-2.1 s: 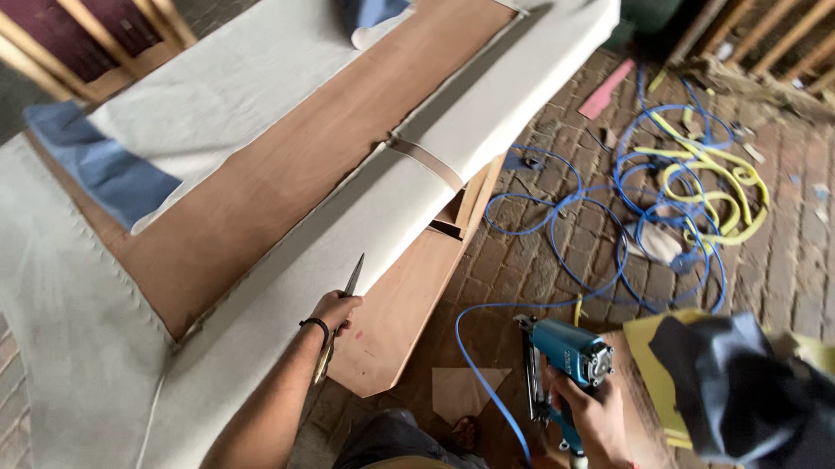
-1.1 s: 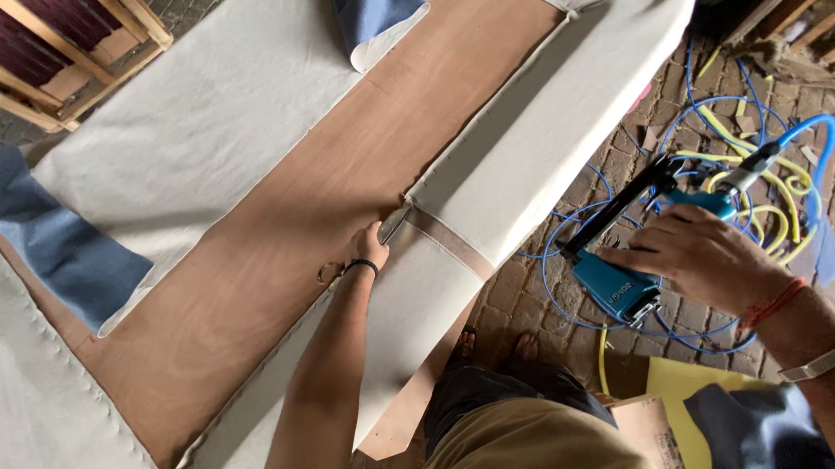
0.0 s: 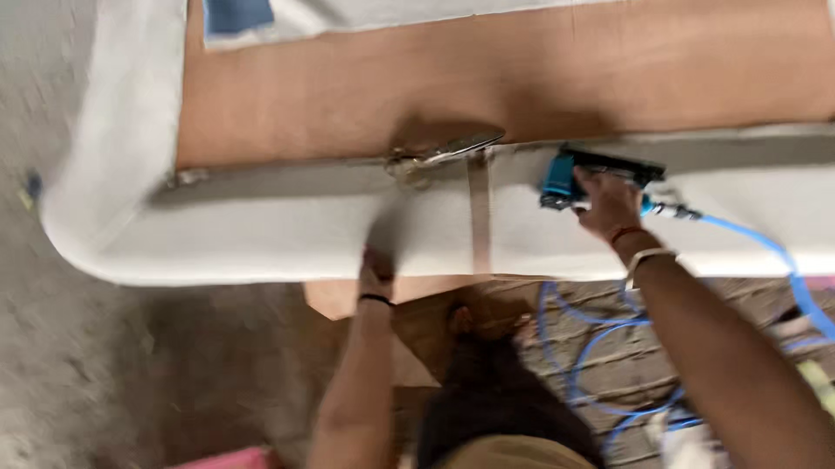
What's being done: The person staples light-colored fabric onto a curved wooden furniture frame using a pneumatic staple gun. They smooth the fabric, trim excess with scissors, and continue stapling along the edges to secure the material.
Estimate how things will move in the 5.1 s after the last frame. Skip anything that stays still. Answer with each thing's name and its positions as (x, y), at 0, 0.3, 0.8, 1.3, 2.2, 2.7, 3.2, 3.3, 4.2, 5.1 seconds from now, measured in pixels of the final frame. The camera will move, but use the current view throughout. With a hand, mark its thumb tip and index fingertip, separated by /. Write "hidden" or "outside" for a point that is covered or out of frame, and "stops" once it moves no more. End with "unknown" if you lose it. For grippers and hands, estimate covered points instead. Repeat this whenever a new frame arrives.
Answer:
blue pneumatic staple gun: (594, 182) (600, 191) (651, 204) (646, 201) (674, 183) (674, 183) (674, 183) (674, 183) (674, 183) (668, 153)
blue air hose: (776, 254) (771, 283) (793, 284) (798, 285) outside outside outside outside outside outside
wooden frame covered in light fabric: (470, 104) (473, 111) (492, 128) (515, 150) stops
left hand: (362, 239)/(372, 241) (367, 245)/(377, 244) (416, 289)/(419, 283) (430, 297)/(441, 307) (543, 284)/(532, 236) (588, 238)/(570, 197) (578, 223)/(566, 187) (580, 219)/(570, 183) (620, 230)/(636, 192) (628, 235)/(654, 207)
right hand: (568, 202)/(569, 159) (569, 221)/(577, 166) (635, 230)/(624, 180) (631, 226)/(614, 181) (636, 233)/(643, 209) (646, 299)/(655, 278) (620, 284)/(616, 281) (620, 281)/(615, 276) (629, 248)/(612, 256) (631, 159)/(665, 117)

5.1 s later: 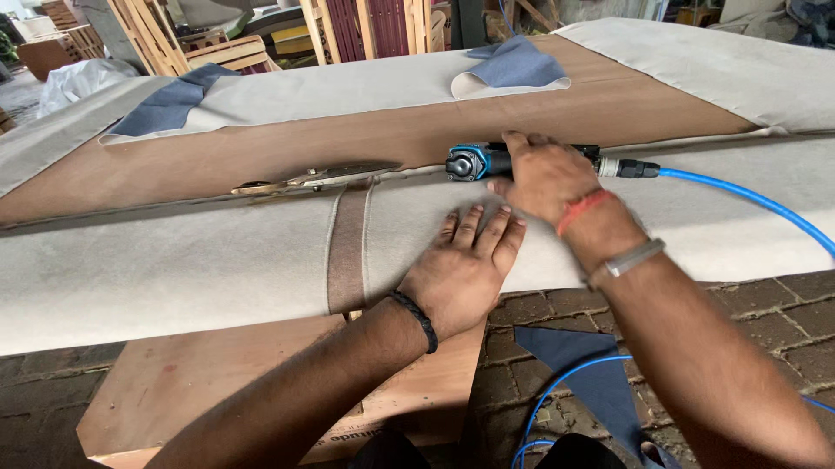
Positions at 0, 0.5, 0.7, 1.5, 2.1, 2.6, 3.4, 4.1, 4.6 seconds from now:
blue pneumatic staple gun: (515, 160) (739, 187) (601, 464) (496, 376) (441, 394) (403, 386) (722, 379) (769, 172) (769, 172)
blue air hose: (770, 206) (693, 389) outside outside (655, 454) (633, 442) outside outside outside
left hand: (494, 268)/(512, 216) (502, 269)/(517, 223) (500, 277)/(519, 225) (482, 280)/(511, 217) (430, 287)/(465, 238) (379, 257)/(420, 228) (495, 251)/(490, 203) (595, 221)/(596, 188) (604, 246)/(617, 198)
right hand: (488, 185)/(508, 135) (693, 275)/(725, 224) outside/(580, 447) (522, 363)/(519, 388) (467, 383)/(466, 406) (425, 365)/(427, 388) (725, 460)/(726, 393) (716, 296)/(714, 294) (648, 281)/(628, 305)

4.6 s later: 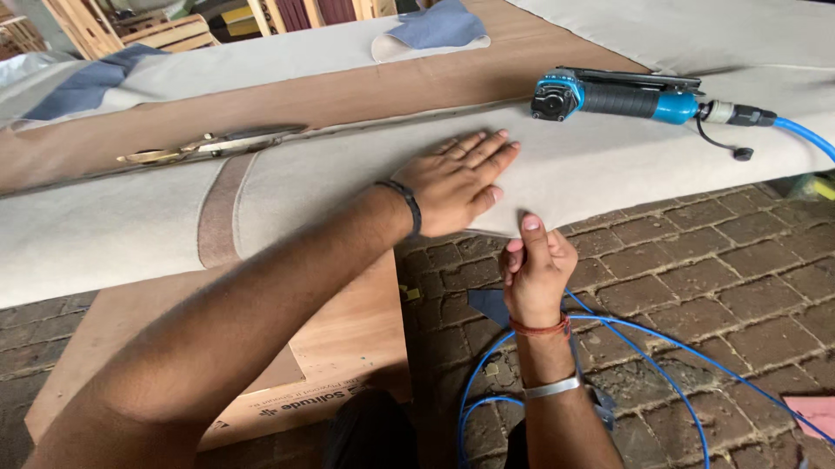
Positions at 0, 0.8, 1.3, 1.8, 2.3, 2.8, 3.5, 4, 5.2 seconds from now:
blue pneumatic staple gun: (613, 98) (613, 98) (611, 95) (669, 220) (499, 307) (489, 303) (432, 313) (514, 310) outside
blue air hose: (809, 137) (809, 137) outside (667, 373) (710, 383) (678, 395) (655, 372) (692, 386) outside
left hand: (495, 189)/(508, 142) (487, 228)/(495, 149) (490, 216)/(499, 152) (490, 197)/(502, 152) (485, 199)/(501, 151) (477, 219)/(498, 146) (407, 235)/(463, 168) (475, 172)/(485, 139) (595, 159)/(601, 131)
right hand: (534, 219)/(520, 244) (507, 219)/(491, 229) (564, 126)/(610, 58) (630, 253)/(683, 229) (528, 295)/(519, 317) (517, 286)/(512, 320) (461, 299)/(461, 334) (546, 291)/(520, 302) outside

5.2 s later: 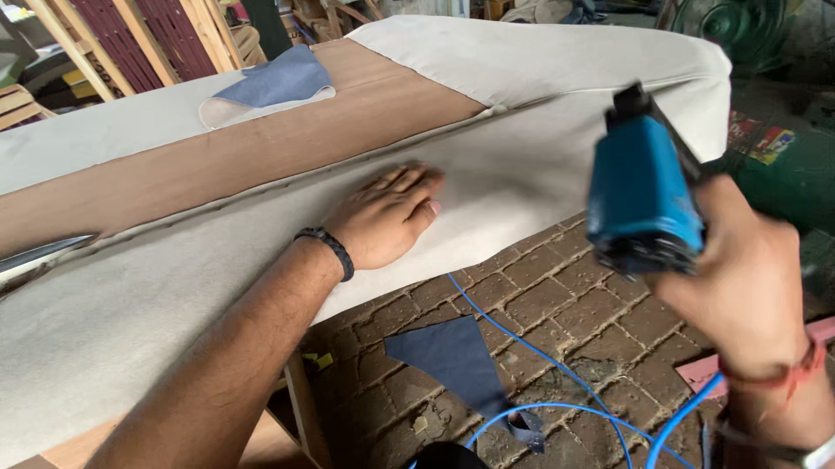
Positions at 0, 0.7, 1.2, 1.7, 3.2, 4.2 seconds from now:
blue pneumatic staple gun: (646, 189) (542, 119) (542, 119) (542, 119) (576, 132) (518, 278)
blue air hose: (678, 417) (774, 208) (774, 208) (774, 208) outside (606, 367)
left hand: (430, 205)/(434, 173) (486, 254)/(486, 247) (471, 206)/(473, 164) (526, 185)/(534, 149) (501, 214)/(506, 165) (492, 242)/(507, 159)
right hand: (642, 245)/(679, 213) (539, 248)/(539, 214) (568, 218)/(542, 234) (564, 218)/(541, 237) (547, 156)/(576, 105) (485, 281)/(488, 258)

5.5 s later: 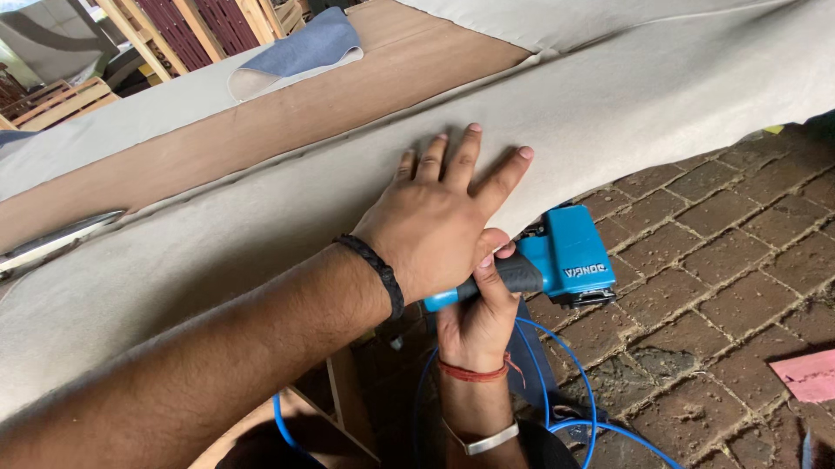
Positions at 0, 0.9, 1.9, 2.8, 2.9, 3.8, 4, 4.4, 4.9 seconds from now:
blue pneumatic staple gun: (532, 263) (525, 273) (445, 303) (441, 315) (439, 315) (388, 326) (386, 336) (374, 333) (498, 304)
blue air hose: (578, 371) (621, 381) (587, 361) (582, 379) (583, 381) (552, 345) (548, 345) (530, 343) (596, 360)
left hand: (500, 243)/(520, 150) (468, 230)/(532, 157) (398, 227)/(408, 164) (412, 284)/(438, 188) (412, 283)/(441, 187) (339, 219)/(352, 162) (341, 218)/(354, 164) (340, 217)/(353, 163) (398, 280)/(406, 149)
right hand: (482, 258)/(497, 252) (489, 283)/(493, 243) (421, 317)/(417, 277) (415, 327)/(413, 283) (414, 324)/(411, 285) (367, 336)/(366, 310) (361, 335)/(371, 315) (349, 297)/(362, 287) (460, 296)/(467, 295)

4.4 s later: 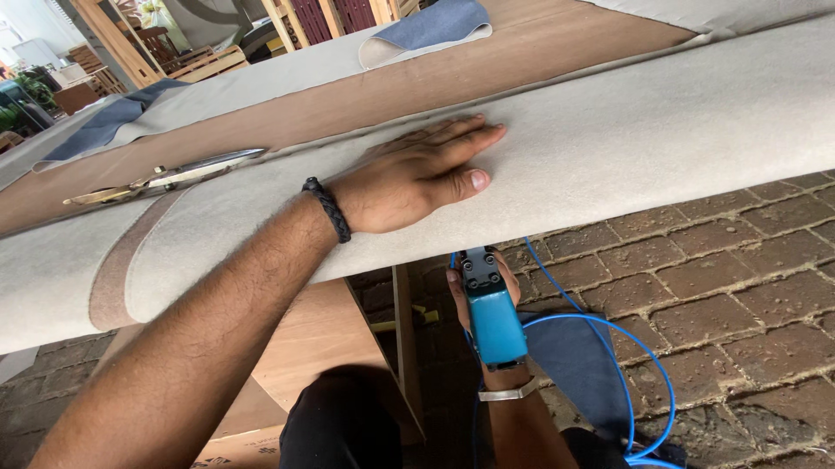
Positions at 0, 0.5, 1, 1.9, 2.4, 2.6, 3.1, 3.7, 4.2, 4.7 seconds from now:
blue pneumatic staple gun: (488, 306) (629, 306) outside (247, 106) outside (46, 121) (384, 75) (168, 59) stops
brass-handled scissors: (163, 180) (163, 180) (163, 180) (163, 180) (163, 180) (163, 180) (163, 180) (163, 180) (163, 180) (192, 156)
blue air hose: (652, 358) (721, 397) (657, 349) (574, 277) (493, 207) (491, 139) (507, 262) (453, 249) hidden hidden
wooden frame covered in light fabric: (235, 137) (235, 137) (235, 137) (103, 78) (121, 96) (98, 97) stops
left hand: (477, 182)/(490, 133) (527, 256)/(558, 121) (666, 224)/(740, 129) outside/(34, 249) outside (36, 219)/(37, 207) (234, 184)/(217, 160) (224, 186)/(217, 154) (168, 187)/(165, 168) (199, 153)/(201, 142)
right hand: (449, 271)/(464, 263) (563, 294)/(571, 294) outside (370, 257)/(358, 120) (180, 253)/(174, 134) (318, 204)/(266, 160) (405, 159)/(447, 83) (273, 253)/(233, 165) (267, 255)/(274, 167) (191, 244)/(216, 176)

